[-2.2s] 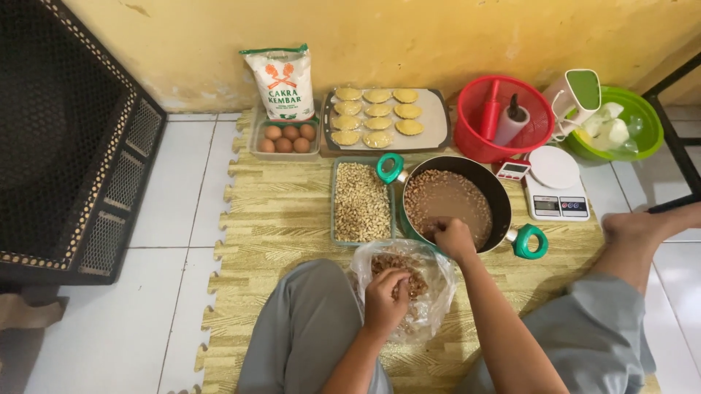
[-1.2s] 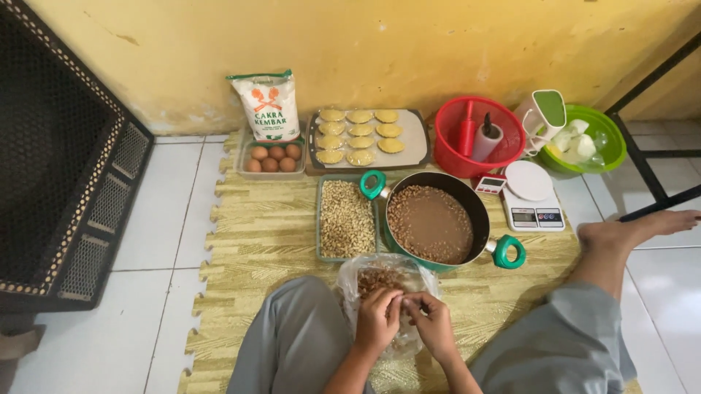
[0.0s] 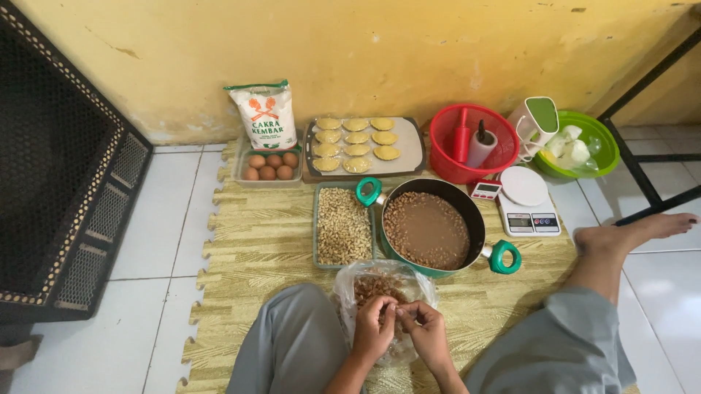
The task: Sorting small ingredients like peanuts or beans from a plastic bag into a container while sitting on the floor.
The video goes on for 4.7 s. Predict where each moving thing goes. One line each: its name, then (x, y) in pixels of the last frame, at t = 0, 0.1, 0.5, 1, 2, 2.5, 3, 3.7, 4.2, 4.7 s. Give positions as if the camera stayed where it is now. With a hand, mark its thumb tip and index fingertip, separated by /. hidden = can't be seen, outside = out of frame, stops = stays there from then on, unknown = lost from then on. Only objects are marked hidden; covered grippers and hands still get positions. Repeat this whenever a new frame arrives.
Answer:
small handful of soaked peanuts: (396, 308) (397, 308) (392, 309) (394, 305) (391, 303) (391, 304) (392, 306) (394, 307) (394, 305) (378, 249)
right hand: (399, 314)/(397, 314) (399, 313)/(397, 313) (394, 315)/(392, 314) (399, 313)/(397, 307) (393, 312)/(390, 299) (394, 314)/(392, 305) (395, 315)/(392, 307) (399, 315)/(397, 306) (399, 314)/(395, 304) (374, 256)/(373, 242)

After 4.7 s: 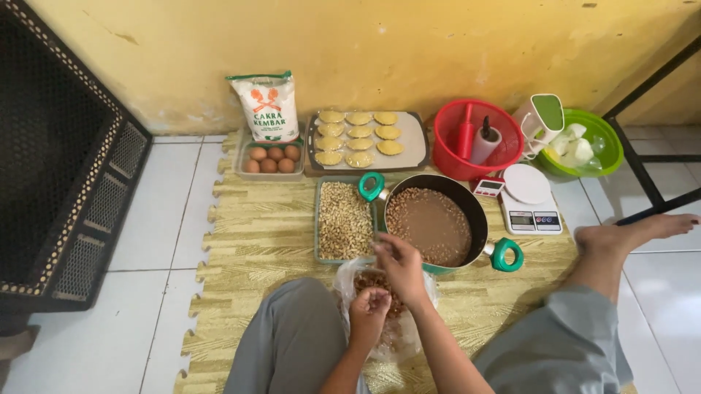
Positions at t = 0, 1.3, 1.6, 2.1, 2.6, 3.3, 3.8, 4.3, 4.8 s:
small handful of soaked peanuts: (380, 243) (391, 293) stops
right hand: (376, 250)/(376, 236) (394, 303)/(391, 294) (399, 301)/(395, 290) (394, 301)/(391, 289) (394, 302)/(391, 294) (395, 305)/(392, 296) (395, 304)/(392, 295) (396, 299)/(394, 292) (397, 300)/(394, 288)

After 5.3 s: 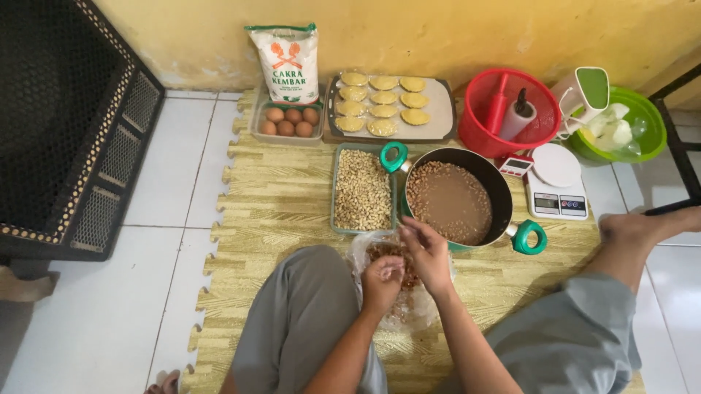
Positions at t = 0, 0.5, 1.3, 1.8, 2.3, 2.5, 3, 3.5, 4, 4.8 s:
small handful of soaked peanuts: hidden hidden (446, 215) (413, 266) stops
left hand: (402, 272)/(403, 261) (402, 270)/(404, 258) (405, 269)/(406, 260) (410, 269)/(411, 259) (410, 268)/(414, 264) (405, 266)/(409, 260) (409, 269)/(413, 264) stops
right hand: (404, 233)/(404, 219) (426, 230)/(427, 224) (440, 217)/(440, 211) (417, 271)/(414, 261) (413, 276)/(413, 266) (408, 273)/(408, 263) (413, 277)/(414, 268) (408, 275)/(413, 267) (410, 274)/(414, 267) (413, 272)/(415, 267)

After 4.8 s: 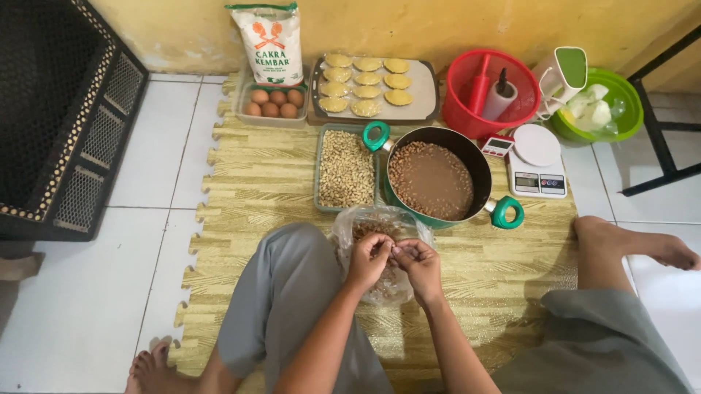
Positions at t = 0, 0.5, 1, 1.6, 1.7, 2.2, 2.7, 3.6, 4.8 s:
small handful of soaked peanuts: (393, 246) (395, 247) (395, 246) (394, 246) (394, 245) (394, 244) (379, 191) (399, 245) (395, 240)
right hand: (395, 250)/(397, 245) (397, 251)/(397, 244) (397, 250)/(399, 244) (395, 249)/(396, 243) (397, 249)/(397, 243) (396, 248)/(397, 242) (381, 195)/(380, 186) (402, 243)/(406, 237) (395, 244)/(397, 236)

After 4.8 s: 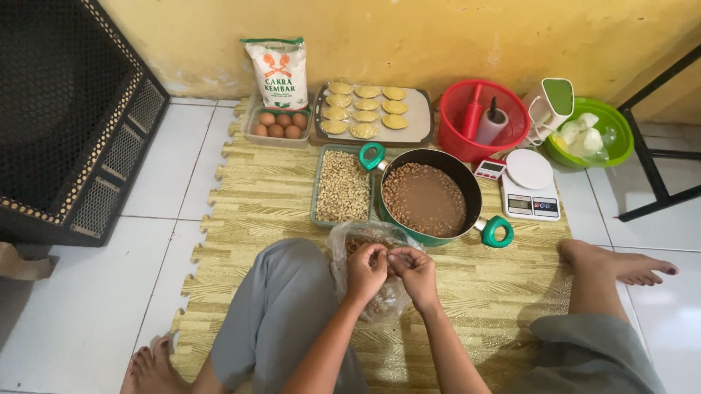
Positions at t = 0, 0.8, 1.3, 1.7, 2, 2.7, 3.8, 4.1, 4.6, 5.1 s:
small handful of soaked peanuts: (388, 255) (394, 250) (398, 251) (396, 252) (398, 251) stops
left hand: (383, 255)/(388, 253) (390, 251)/(394, 250) (393, 250)/(399, 253) (388, 250)/(395, 249) (392, 250)/(395, 249) (398, 250)/(403, 250) stops
right hand: (388, 259)/(390, 252) (398, 253)/(398, 247) (402, 257)/(401, 247) (403, 257)/(399, 247) (401, 256)/(398, 247) (407, 257)/(405, 245) (405, 253)/(404, 243) (405, 254)/(404, 247) stops

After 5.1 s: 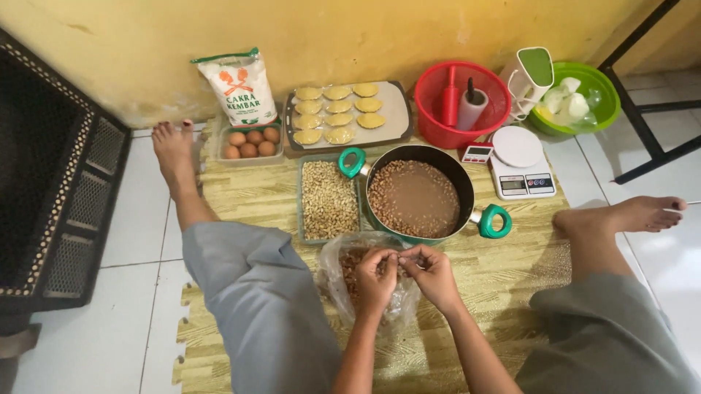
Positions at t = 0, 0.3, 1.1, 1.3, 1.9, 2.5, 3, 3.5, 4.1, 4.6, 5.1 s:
small handful of soaked peanuts: (399, 257) (396, 258) (395, 260) (394, 261) (392, 262) (390, 260) (389, 258) (390, 257) (382, 229) (382, 240) (397, 262)
left hand: (395, 256)/(399, 255) (392, 257)/(397, 255) (393, 261)/(397, 259) (390, 262)/(396, 259) (389, 262)/(392, 260) (389, 261)/(391, 259) (388, 258)/(390, 256) (386, 257)/(391, 257) (378, 262)/(378, 252) (380, 270)/(379, 268) (393, 268)/(391, 263)
right hand: (398, 261)/(399, 254) (398, 261)/(398, 254) (398, 265)/(398, 257) (396, 266)/(397, 258) (395, 268)/(396, 260) (395, 263)/(393, 257) (394, 261)/(391, 253) (395, 261)/(393, 254) (379, 234)/(377, 225) (382, 243)/(380, 233) (399, 263)/(397, 259)

